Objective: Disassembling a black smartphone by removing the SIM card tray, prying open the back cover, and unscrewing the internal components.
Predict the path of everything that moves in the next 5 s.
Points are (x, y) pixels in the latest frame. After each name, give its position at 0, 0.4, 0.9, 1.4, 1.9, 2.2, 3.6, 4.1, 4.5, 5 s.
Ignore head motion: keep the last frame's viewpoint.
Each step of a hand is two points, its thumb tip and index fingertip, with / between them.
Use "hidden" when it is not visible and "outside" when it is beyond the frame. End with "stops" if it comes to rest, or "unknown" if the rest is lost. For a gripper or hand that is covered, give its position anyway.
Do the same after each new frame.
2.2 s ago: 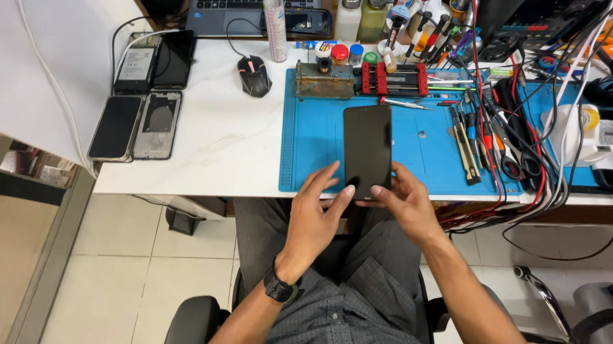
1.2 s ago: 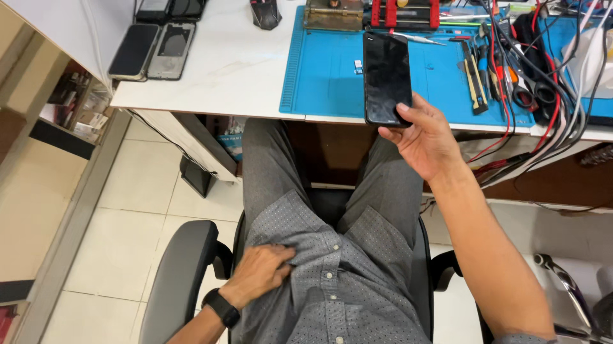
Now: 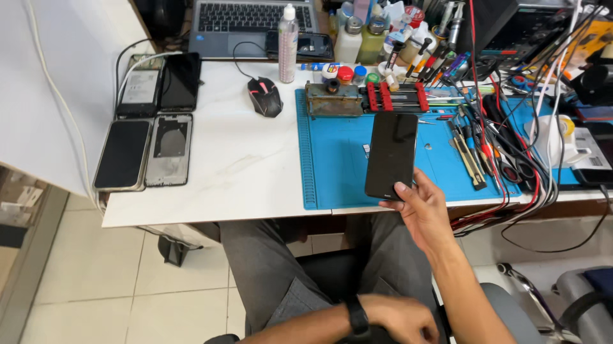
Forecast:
black smartphone: (392, 156) (383, 136) (386, 120) (380, 127) (377, 137) (382, 141) (364, 163) (363, 166) (368, 160) (374, 162)
left hand: outside (374, 159)/(360, 151) (405, 151)/(379, 110) (400, 152)/(378, 118) (386, 175)/(358, 126) (380, 184)/(355, 129) (362, 204)/(337, 153) (356, 207)/(334, 156) (363, 202)/(338, 149) (361, 200)/(351, 147)
right hand: (396, 184)/(394, 163) (380, 171)/(386, 142) (388, 167)/(388, 128) (394, 179)/(389, 138) (403, 165)/(403, 127) (402, 145)/(396, 108) (388, 163)/(380, 134) (388, 162)/(378, 136) (399, 150)/(385, 133) (411, 161)/(398, 141)

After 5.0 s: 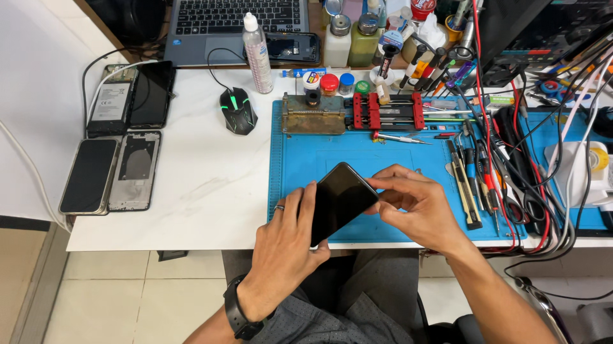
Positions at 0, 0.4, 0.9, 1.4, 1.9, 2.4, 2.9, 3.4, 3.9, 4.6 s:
black smartphone: (337, 203) (337, 202) (336, 201) (336, 204) (334, 204) (331, 202) (335, 202) (336, 203) (339, 201) (323, 191)
left hand: (322, 241)/(312, 184) (305, 229)/(318, 179) (303, 203)/(327, 186) (312, 205)/(325, 189) (315, 203)/(324, 188) (314, 202)/(323, 190) (315, 203)/(325, 191) (316, 204)/(326, 192) (317, 197)/(327, 188) (308, 189)/(332, 166)
right hand: (380, 205)/(365, 182) (382, 209)/(371, 189) (383, 203)/(364, 178) (348, 194)/(338, 195) (352, 198)/(338, 192) (365, 204)/(345, 194) (370, 202)/(351, 198) (376, 208)/(354, 201) (383, 220)/(367, 194) (327, 234)/(334, 186)

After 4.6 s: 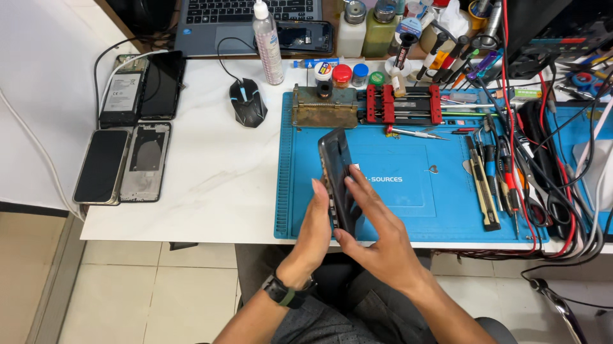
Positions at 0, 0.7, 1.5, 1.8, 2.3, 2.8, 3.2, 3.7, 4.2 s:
black smartphone: (333, 186) (329, 202) (334, 200) (332, 200) (331, 198) (324, 201) (361, 190) (356, 197) (336, 205)
glossy dark phone back cover: (341, 183) (334, 200) (339, 197) (338, 196) (354, 188) (349, 193) (385, 177) (388, 186) (370, 207)
left hand: (318, 184)/(344, 160) (302, 182)/(318, 145) (311, 182)/(320, 145) (307, 181)/(317, 145) (298, 175)/(310, 144) (299, 178)/(313, 147) (341, 180)/(328, 146) (348, 211)/(328, 167) (332, 228)/(313, 179)
right hand: (336, 231)/(345, 181) (336, 239)/(339, 203) (345, 237)/(346, 198) (344, 235)/(345, 197) (359, 227)/(360, 186) (357, 237)/(365, 186) (396, 220)/(395, 166) (403, 225)/(396, 175) (388, 238)/(375, 196)

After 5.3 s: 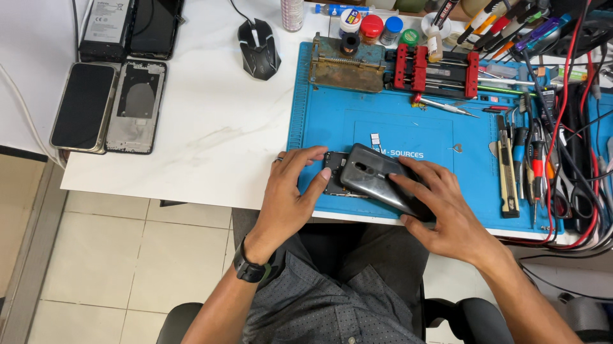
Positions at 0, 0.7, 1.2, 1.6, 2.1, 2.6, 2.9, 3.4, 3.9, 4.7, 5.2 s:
silver screwdriver with red cap: (444, 106) (444, 106) (444, 106) (444, 106) (444, 106) (438, 104) (456, 111) (369, 166) (353, 176) (346, 180) (343, 182)
left hand: (327, 174)/(329, 151) (309, 188)/(312, 175) (336, 199)/(329, 160) (337, 198)/(337, 162) (334, 198)/(332, 164) (331, 197)/(332, 162) (330, 197)/(330, 162) (329, 197)/(327, 164) stops
right hand: (404, 218)/(392, 177) (552, 176)/(549, 160) (544, 159)/(549, 144) (561, 167)/(566, 146) (535, 143)/(532, 131) (447, 110)/(441, 105) (454, 105)/(449, 88) (374, 169)/(379, 124) (352, 184)/(348, 137) (329, 181)/(334, 172) (338, 190)/(330, 174)

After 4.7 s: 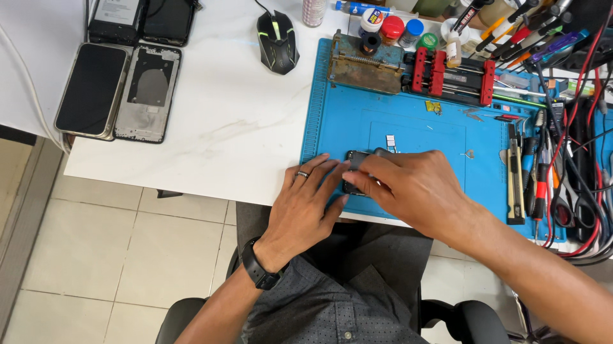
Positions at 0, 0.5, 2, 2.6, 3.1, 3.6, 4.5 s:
SIM card tray: (391, 143) (391, 143) (391, 143) (391, 143) (391, 143) (395, 142) (392, 118)
silver screwdriver with red cap: (370, 178) (365, 180) (362, 186) (441, 147) (458, 151) (500, 173) (486, 168)
left hand: (346, 196)/(346, 166) (346, 196)/(344, 166) (347, 193)/(344, 186) (365, 114)/(363, 122) (351, 113)/(377, 106) (400, 143)/(391, 144) (385, 112)/(380, 113)
right hand: (351, 179)/(356, 170) (359, 189)/(351, 172) (371, 190)/(367, 185) (461, 149)/(451, 137) (473, 154)/(465, 145) (521, 181)/(517, 172) (503, 175)/(497, 165)

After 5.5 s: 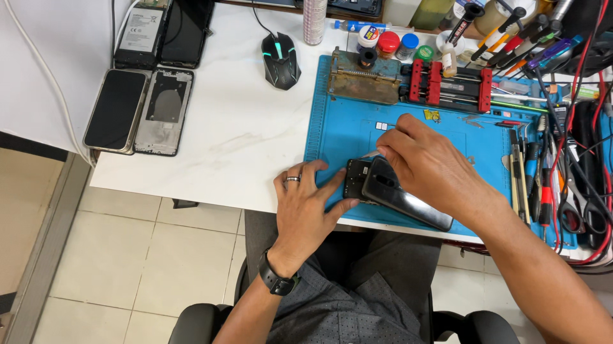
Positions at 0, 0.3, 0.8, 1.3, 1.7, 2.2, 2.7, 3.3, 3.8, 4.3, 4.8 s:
silver screwdriver with red cap: (375, 155) (374, 154) (366, 152) (352, 156) (354, 155) (359, 150) (359, 155) (354, 158) (362, 161) (358, 155) (364, 157)
left hand: (357, 200)/(343, 172) (357, 200)/(343, 172) (357, 203)/(342, 169) (356, 205)/(335, 142) (357, 205)/(339, 152) (357, 206)/(341, 159) (342, 172)/(343, 159) (345, 168)/(343, 165) (342, 169)/(343, 167) (339, 151)/(338, 152) (349, 121)/(348, 128)
right hand: (382, 150)/(382, 151) (381, 150)/(381, 151) (367, 138)/(368, 138) (349, 138)/(340, 133) (353, 145)/(340, 131) (360, 148)/(353, 139) (356, 150)/(359, 142) (363, 147)/(367, 157) (364, 150)/(371, 163) (351, 140)/(358, 146) (364, 144)/(362, 146)

